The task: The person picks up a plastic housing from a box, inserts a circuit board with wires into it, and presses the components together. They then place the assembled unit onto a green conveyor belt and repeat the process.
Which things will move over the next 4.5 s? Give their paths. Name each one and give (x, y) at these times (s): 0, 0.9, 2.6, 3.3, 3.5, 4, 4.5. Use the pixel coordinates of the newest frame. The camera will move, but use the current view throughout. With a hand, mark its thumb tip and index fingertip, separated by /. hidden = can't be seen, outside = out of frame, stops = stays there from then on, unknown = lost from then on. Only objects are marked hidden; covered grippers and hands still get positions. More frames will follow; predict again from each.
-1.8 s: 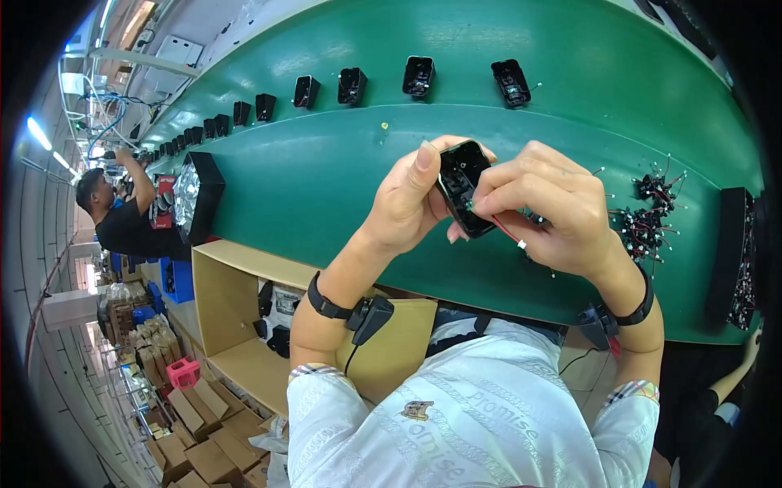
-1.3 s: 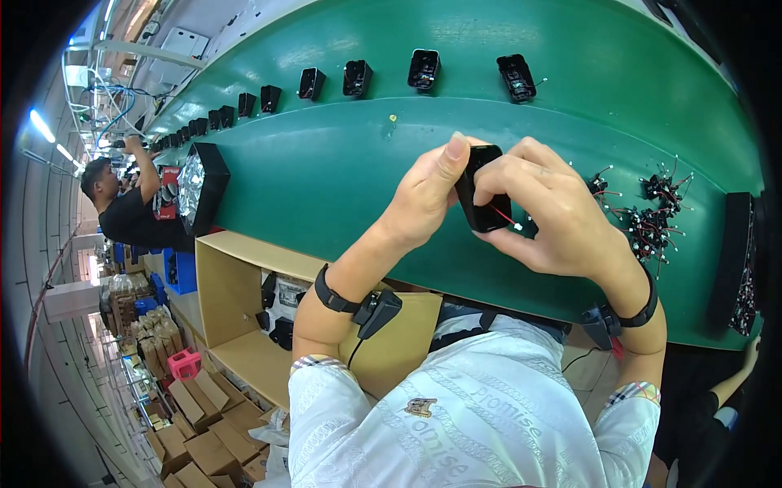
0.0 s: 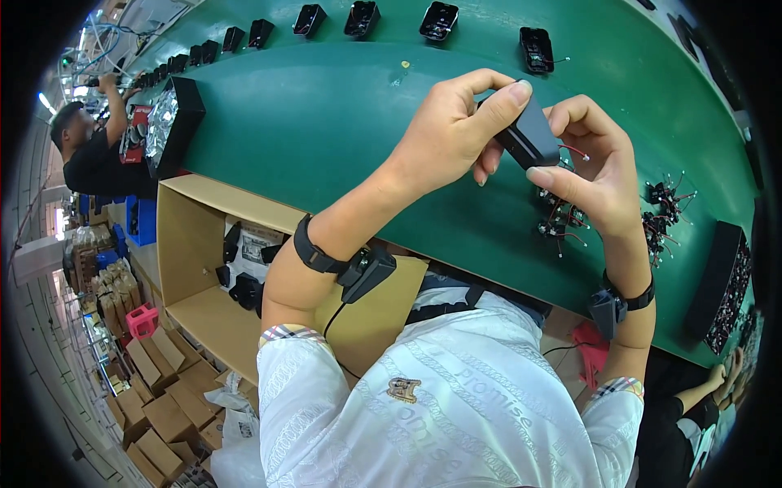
black plastic housing: (523, 128) (532, 152) hidden (567, 54) stops
left hand: (526, 88)/(528, 109) (526, 95)/(520, 148) (487, 165)/(497, 144) (195, 151)/(184, 148) (300, 94)/(287, 88) (355, 109)/(351, 99) (191, 246)/(189, 231)
right hand: (532, 179)/(546, 131) (550, 182)/(541, 114) (549, 86)/(554, 57) (497, 126)/(497, 114) (499, 116)/(504, 103) (494, 105)/(495, 100) (552, 116)/(540, 99)

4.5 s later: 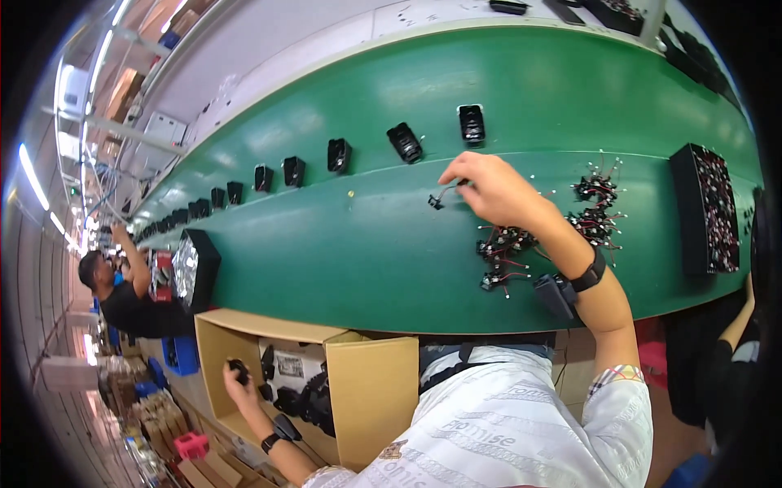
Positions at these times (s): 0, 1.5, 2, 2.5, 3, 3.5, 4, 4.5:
black plastic housing: (238, 371) (416, 237) (423, 244) (397, 235) (407, 218) (414, 223) (416, 218) (422, 204)
small circuit board with wires: (463, 183) (425, 199) (432, 205) (420, 239) (422, 239) hidden hidden hidden
left hand: (237, 369)/(232, 357) (421, 204)/(435, 211) (418, 204)/(431, 210) (360, 182)/(417, 185) (380, 212)/(416, 192) (404, 216)/(429, 195) (419, 213)/(430, 194) (391, 200)/(413, 200)
right hand: (461, 189)/(448, 181) (443, 202)/(434, 192) (445, 202)/(443, 196) (430, 235)/(430, 231) (437, 232)/(434, 225) (437, 249)/(427, 226) (433, 245)/(417, 219) (445, 229)/(426, 206)

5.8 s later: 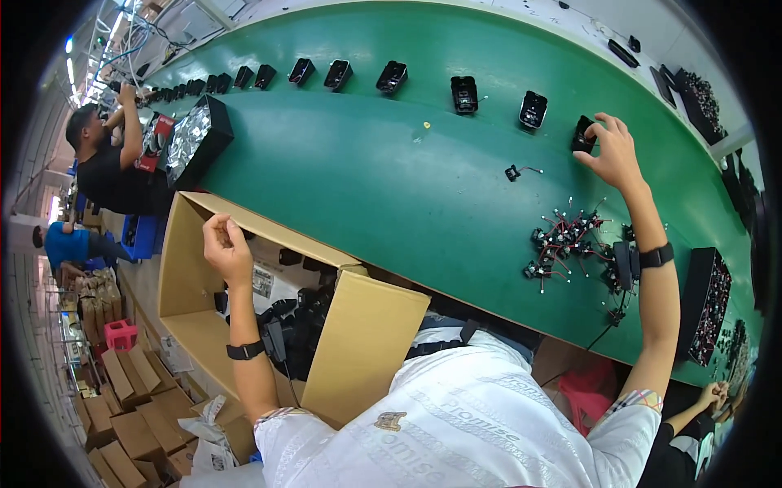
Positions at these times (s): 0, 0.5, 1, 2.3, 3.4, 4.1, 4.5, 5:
black plastic housing: (584, 135) (557, 118) stops
black plastic housing: hidden hidden (292, 243) (299, 211) (499, 186) (492, 181) (499, 182) (491, 154)
small circuit board with wires: (512, 173) (511, 167) (516, 174) (532, 209) (505, 196) hidden hidden hidden
left hand: (227, 221)/(226, 216) (301, 254)/(289, 239) (334, 274)/(333, 252) (311, 235)/(288, 195) (483, 182)/(506, 144) (488, 175)/(508, 155) (496, 169)/(507, 143) (461, 121)/(481, 123)
right hand: (584, 155)/(592, 139) (527, 176)/(515, 167) (521, 171)/(515, 170) (542, 217)/(549, 207) (516, 196)/(520, 194) (507, 235)/(509, 200) (508, 221)/(513, 192) (510, 190)/(500, 162)

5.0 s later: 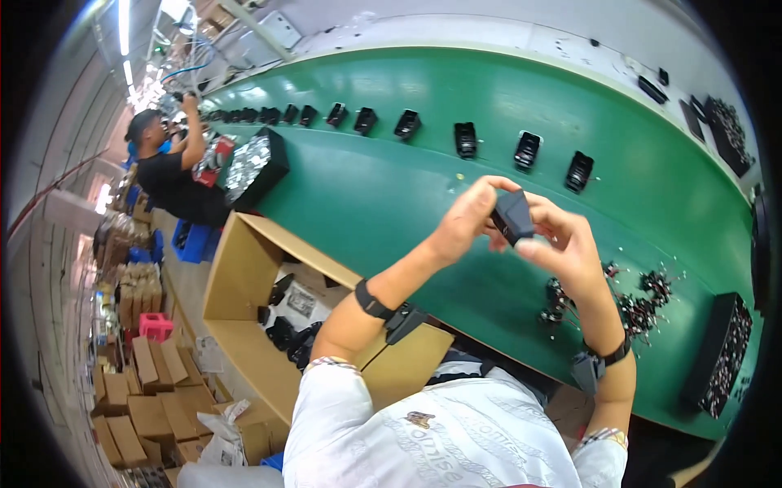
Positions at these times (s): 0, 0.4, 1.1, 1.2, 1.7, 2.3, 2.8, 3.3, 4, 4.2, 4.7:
black plastic housing: (513, 217) (538, 220) (525, 226) (526, 228) (531, 231) (630, 191) (635, 190) (605, 187) stops
black plastic housing: (321, 283) (321, 283) (321, 283) (321, 283) (321, 283) (321, 283) (321, 283) (341, 259) (375, 219) (481, 248) (494, 262)
left hand: (490, 185)/(512, 185) (502, 205)/(511, 188) (522, 253)/(519, 200) (523, 257)/(520, 203) (529, 257)/(525, 206) (328, 205)/(329, 195) (286, 242)/(281, 242) (327, 279)/(326, 267) (384, 223)/(375, 195) (495, 264)/(491, 231) (514, 282)/(516, 250)
right hand: (525, 250)/(521, 224) (570, 229)/(528, 207) (558, 225)/(526, 218) (561, 229)/(524, 217) (566, 236)/(524, 219) (620, 208)/(631, 199) (638, 208)/(643, 196) (615, 264)/(618, 244) (558, 331)/(557, 311) (565, 321)/(566, 296) (548, 259)/(544, 250)

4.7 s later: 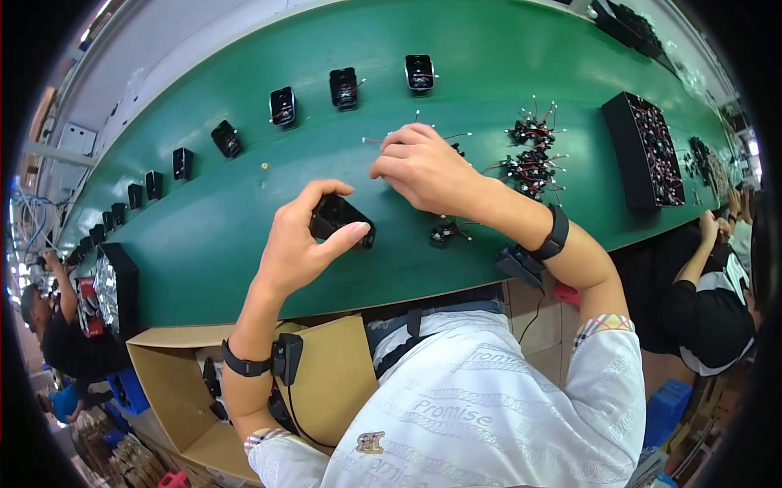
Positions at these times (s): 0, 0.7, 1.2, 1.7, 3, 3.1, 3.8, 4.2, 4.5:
black plastic housing: (342, 221) (353, 207) (331, 201) (359, 159) (367, 167) (366, 168) (364, 167) (375, 170) (378, 168)
small circuit board with wires: hidden (349, 183) (344, 182) hidden (372, 149) (371, 150) (344, 156) (343, 154) (353, 158)
left hand: (365, 227)/(347, 195) (340, 194)/(340, 182) (313, 168)/(322, 176) (329, 137)/(326, 144) (354, 156)/(348, 159) (355, 157)/(348, 159) (345, 145)/(352, 143) (349, 145)/(368, 159) (356, 147)/(366, 158)
right hand: (392, 179)/(381, 174) (371, 194)/(365, 181) (385, 181)/(377, 171) (369, 159)/(347, 156) (371, 152)/(365, 143) (371, 152)/(365, 143) (365, 146)/(360, 142) stops

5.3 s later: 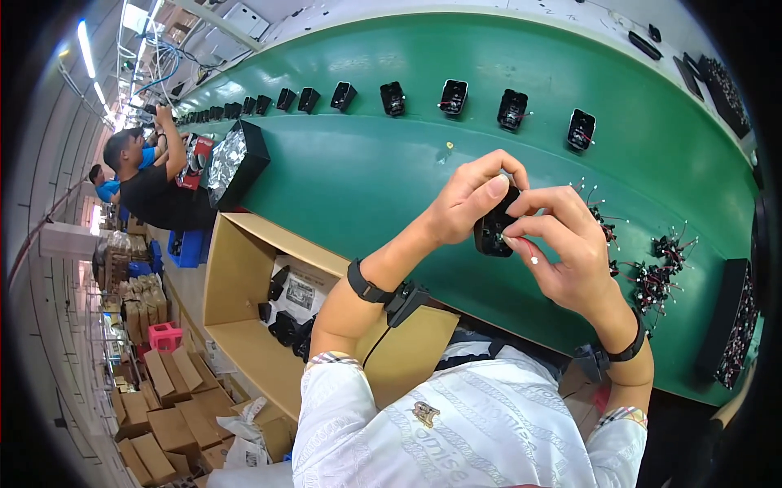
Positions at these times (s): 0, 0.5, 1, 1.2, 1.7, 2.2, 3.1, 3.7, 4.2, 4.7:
black plastic housing: (495, 220) (501, 208) (501, 218) (501, 219) (501, 217) (503, 220) (490, 211) (498, 217) (494, 217) (478, 200)
small circuit board with wires: (501, 235) (520, 211) (524, 215) (506, 230) (503, 229) (501, 236) hidden hidden hidden hidden
left hand: (502, 183)/(518, 184) (502, 184)/(513, 171) (506, 194)/(517, 167) (502, 195)/(514, 167) (504, 185)/(513, 171) (502, 182)/(515, 182) (504, 174)/(508, 174) (515, 187)/(517, 180) (505, 177)/(511, 178) (464, 150)/(498, 166)
right hand: (519, 239)/(516, 232) (534, 215)/(539, 211) (538, 218)/(547, 220) (521, 237)/(534, 240) (515, 235)/(528, 235) (518, 264)/(513, 234) (503, 240)/(501, 214) (506, 249)/(507, 222) (503, 248)/(503, 222) (492, 238)/(492, 209)

